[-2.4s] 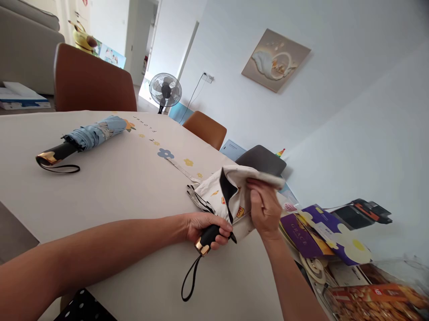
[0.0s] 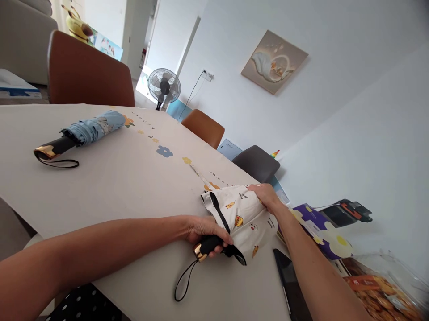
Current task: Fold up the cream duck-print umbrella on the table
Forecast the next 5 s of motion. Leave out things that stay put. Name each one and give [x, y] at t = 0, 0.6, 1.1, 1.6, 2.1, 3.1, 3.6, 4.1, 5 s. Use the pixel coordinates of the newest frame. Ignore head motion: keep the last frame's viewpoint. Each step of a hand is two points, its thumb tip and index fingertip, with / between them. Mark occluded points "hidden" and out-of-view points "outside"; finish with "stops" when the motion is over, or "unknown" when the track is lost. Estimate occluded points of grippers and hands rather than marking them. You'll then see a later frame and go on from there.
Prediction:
cream duck-print umbrella: [235, 218] [234, 216] [228, 213] [221, 214] [217, 198] [220, 198] [220, 198] [224, 199] [217, 194]
left hand: [235, 247]/[226, 245] [233, 232]/[232, 236] [235, 232]/[226, 231] [232, 224]/[225, 227] [227, 211]/[220, 216] [226, 211]/[221, 217] [227, 211]/[221, 217] [228, 212]/[222, 217] [223, 210]/[224, 218]
right hand: [249, 187]/[254, 194] [245, 185]/[249, 189] [242, 179]/[247, 184] [211, 182]/[207, 186] [249, 215]/[247, 213] [267, 222]/[252, 212] [252, 222]/[244, 218] unknown

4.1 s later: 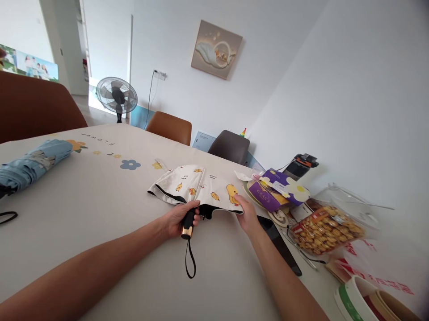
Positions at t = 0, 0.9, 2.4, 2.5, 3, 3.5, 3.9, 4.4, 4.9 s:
cream duck-print umbrella: [195, 191] [188, 188] [191, 188] [192, 187] [207, 191] [205, 192] [199, 192] [193, 187] [193, 187]
left hand: [201, 201]/[197, 207] [197, 201]/[200, 207] [197, 200]/[197, 207] [198, 201]/[198, 208] [207, 212]/[205, 224] [210, 217]/[212, 219] [209, 214]/[205, 218] [198, 202]/[194, 204] [199, 203]/[195, 204]

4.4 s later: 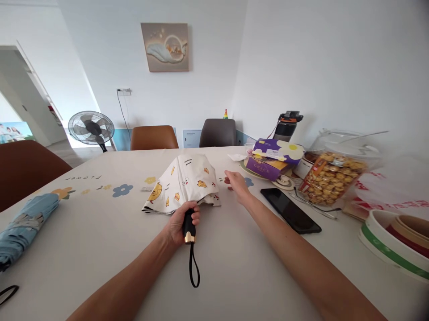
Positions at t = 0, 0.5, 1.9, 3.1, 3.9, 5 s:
cream duck-print umbrella: [186, 189] [187, 189] [191, 198] [191, 198] [195, 194] [189, 195]
left hand: [196, 202]/[193, 206] [197, 203]/[193, 206] [206, 208]/[203, 212] [197, 199]/[200, 208] [199, 201]/[198, 207] [197, 199]/[196, 206]
right hand: [226, 171]/[227, 175] [215, 182]/[215, 184] [178, 165]/[183, 174] [189, 192]/[193, 198] [233, 176]/[233, 181] unknown

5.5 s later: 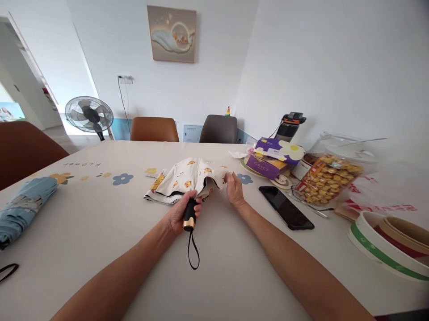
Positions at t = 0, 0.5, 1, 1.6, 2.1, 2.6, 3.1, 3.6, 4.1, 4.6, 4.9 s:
cream duck-print umbrella: [192, 185] [192, 185] [192, 184] [191, 191] [192, 185] [206, 180] [207, 192] [213, 192] [194, 179] [192, 182] [192, 183]
left hand: [197, 191]/[197, 199] [199, 193]/[198, 199] [202, 193]/[202, 203] [203, 193]/[204, 204] [204, 196]/[204, 205] [202, 194]/[204, 211] [215, 208]/[216, 220] [219, 210]/[218, 213] [199, 191]/[195, 197] stops
right hand: [228, 173]/[226, 181] [225, 178]/[226, 182] [203, 169]/[201, 159] [186, 184]/[189, 182] [213, 168]/[213, 163] [230, 178]/[213, 179] [218, 188]/[211, 190] [217, 191]/[220, 178] [234, 181]/[236, 185] [233, 183]/[231, 186] [227, 186]/[231, 193]

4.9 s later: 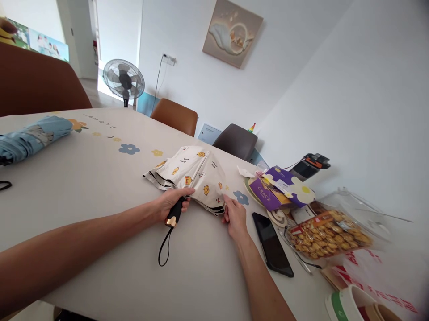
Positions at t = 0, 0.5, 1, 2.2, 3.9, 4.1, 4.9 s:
cream duck-print umbrella: [192, 178] [196, 181] [192, 179] [189, 182] [185, 181] [185, 180] [185, 184]
left hand: [195, 190]/[189, 193] [197, 190]/[190, 194] [196, 189]/[190, 194] [192, 188]/[187, 192] [190, 183]/[193, 193] [190, 186]/[192, 193] [193, 188]/[190, 195]
right hand: [224, 196]/[225, 204] [235, 195]/[232, 189] [212, 167]/[216, 156] unknown

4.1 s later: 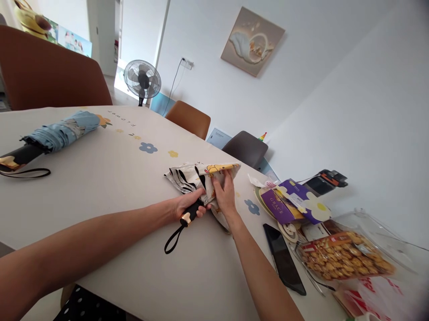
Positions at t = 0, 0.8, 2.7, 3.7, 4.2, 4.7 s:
cream duck-print umbrella: [203, 185] [201, 188] [210, 178] [198, 176] [204, 174] [194, 178]
left hand: [208, 191]/[209, 198] [211, 194]/[207, 201] [214, 199]/[207, 202] [208, 189]/[202, 192] [208, 184]/[202, 191] [204, 185]/[205, 193]
right hand: [215, 178]/[220, 167] [196, 172]/[200, 176] unknown

